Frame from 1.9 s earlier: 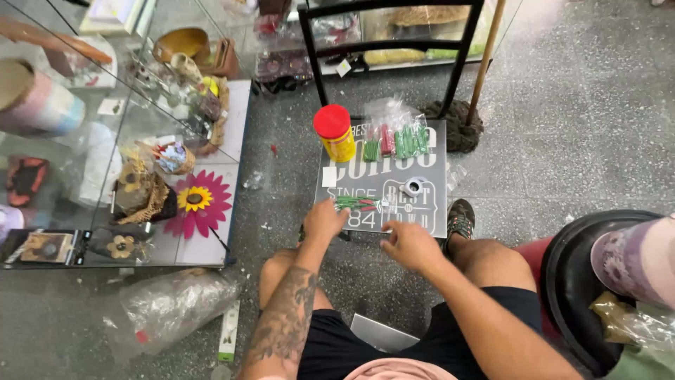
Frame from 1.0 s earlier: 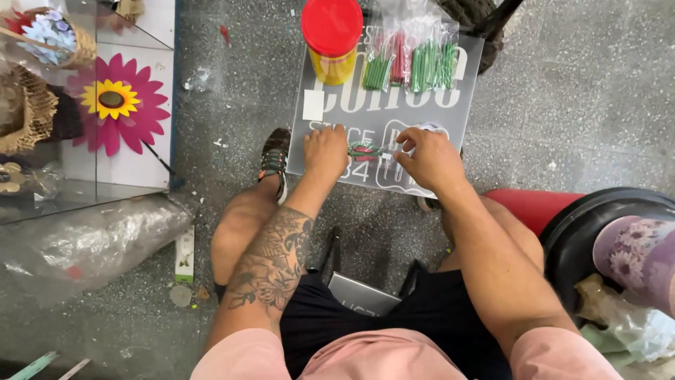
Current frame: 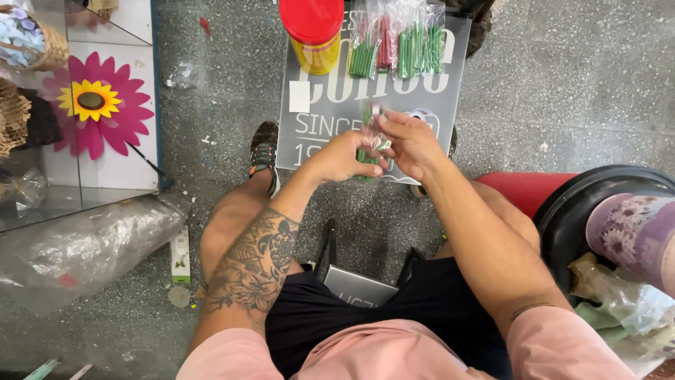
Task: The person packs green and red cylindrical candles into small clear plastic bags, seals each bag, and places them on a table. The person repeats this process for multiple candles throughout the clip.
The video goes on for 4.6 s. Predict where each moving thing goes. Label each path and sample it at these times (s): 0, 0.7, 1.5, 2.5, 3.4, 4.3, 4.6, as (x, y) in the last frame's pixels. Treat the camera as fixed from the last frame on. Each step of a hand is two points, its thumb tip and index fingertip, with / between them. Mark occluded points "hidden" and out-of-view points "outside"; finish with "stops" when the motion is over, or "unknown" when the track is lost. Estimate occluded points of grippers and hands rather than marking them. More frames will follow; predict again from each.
clear plastic bag of green and red candles: (371, 142) (394, 113) (400, 111) (393, 111) (381, 102) (394, 131) (389, 133)
left hand: (387, 176)/(389, 162) (384, 161)/(387, 142) (379, 136)/(378, 130) (368, 118)/(367, 120) (354, 114)/(345, 97) (397, 161)/(397, 137) (397, 165)/(394, 138)
right hand: (378, 117)/(377, 116) (412, 94)/(413, 89) (421, 89)/(417, 81) (413, 91)/(409, 93) (407, 95)/(402, 93) (411, 110)/(397, 101) (404, 115)/(394, 106)

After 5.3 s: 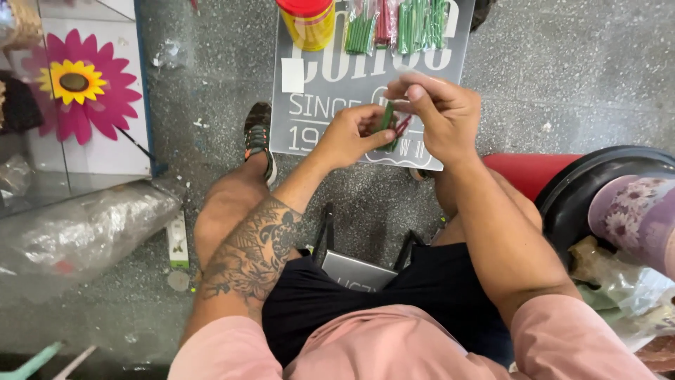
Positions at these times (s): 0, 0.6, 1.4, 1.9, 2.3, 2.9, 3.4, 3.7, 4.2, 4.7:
clear plastic bag of green and red candles: (392, 122) (388, 116) (379, 108) (381, 105) (380, 103) (369, 108) (377, 122) (372, 113) stops
left hand: (396, 137)/(398, 119) (391, 123)/(388, 119) (379, 110)/(376, 102) (380, 106)/(368, 109) (383, 111)/(371, 114) (390, 120)/(382, 93) (380, 119)/(388, 98) (373, 106)/(374, 105) (374, 108)/(380, 103) (376, 111)/(383, 106)
right hand: (411, 91)/(403, 78) (403, 86)/(402, 79) (393, 92)/(403, 80) (392, 97)/(402, 85) (386, 99)/(397, 83) (378, 111)/(387, 85) (390, 107)/(393, 89) (388, 109)/(391, 93) (386, 112)/(391, 82) (376, 121)/(382, 93)

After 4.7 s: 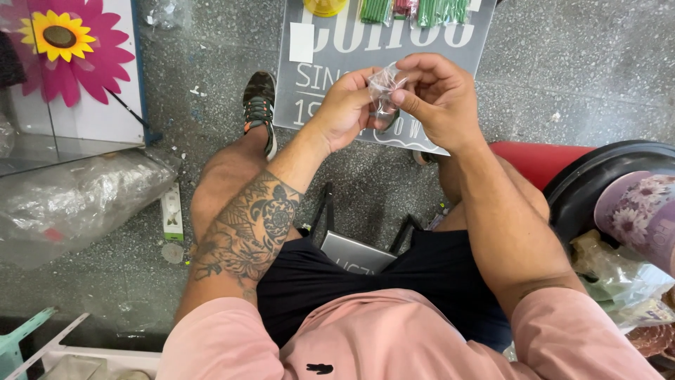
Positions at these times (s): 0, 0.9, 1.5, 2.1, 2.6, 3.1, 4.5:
clear plastic bag of green and red candles: (385, 93) (394, 93) (418, 128) (406, 130) (398, 125) (393, 124) (373, 80)
left hand: (391, 87)/(398, 82) (384, 79)/(396, 85) (396, 147)/(407, 121) (381, 136)/(392, 120) (377, 124)/(384, 115) (375, 122)/(382, 110) (388, 113)/(384, 121)
right hand: (391, 97)/(400, 67) (423, 80)/(420, 51) (456, 38)/(469, 28) (436, 77)/(441, 60) (409, 127)/(402, 112) (411, 123)/(409, 122) (403, 90)/(407, 89)

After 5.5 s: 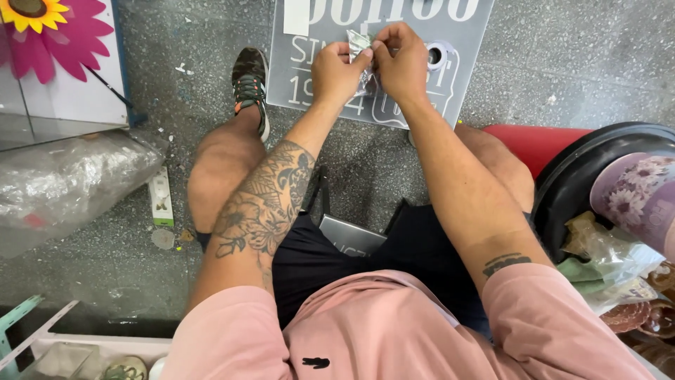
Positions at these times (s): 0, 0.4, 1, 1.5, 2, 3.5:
clear plastic bag of green and red candles: (361, 55) (366, 45) (374, 47) (386, 46) (384, 41) (397, 50)
left hand: (371, 52)/(358, 52) (373, 40)/(367, 29) (389, 53)/(375, 29) (406, 57)/(397, 36) (401, 40)/(396, 30) (396, 37)/(398, 31)
right hand: (379, 43)/(379, 43) (381, 32)/(386, 32) (384, 32)/(389, 29) (395, 31)/(402, 29) (403, 35)/(408, 28) (413, 30)/(422, 37)

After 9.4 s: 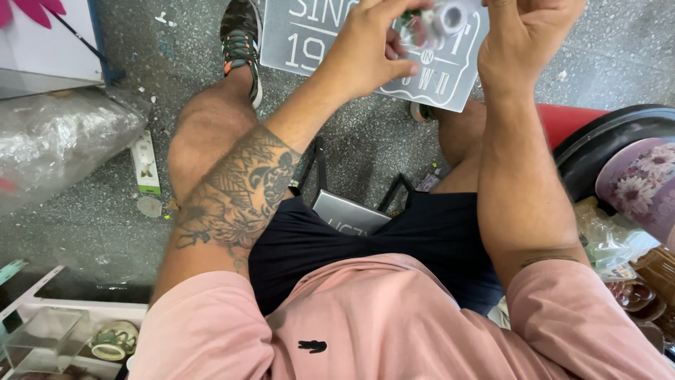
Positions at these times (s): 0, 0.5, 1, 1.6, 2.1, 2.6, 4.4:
clear plastic bag of green and red candles: (418, 27) (413, 75) (401, 38) (390, 19) (397, 25) (406, 17) (411, 51)
left hand: (417, 73)/(429, 8) (435, 66)/(432, 57) outside/(419, 10) outside/(395, 1) outside/(401, 3) (423, 36)/(405, 3) (428, 20)/(424, 6)

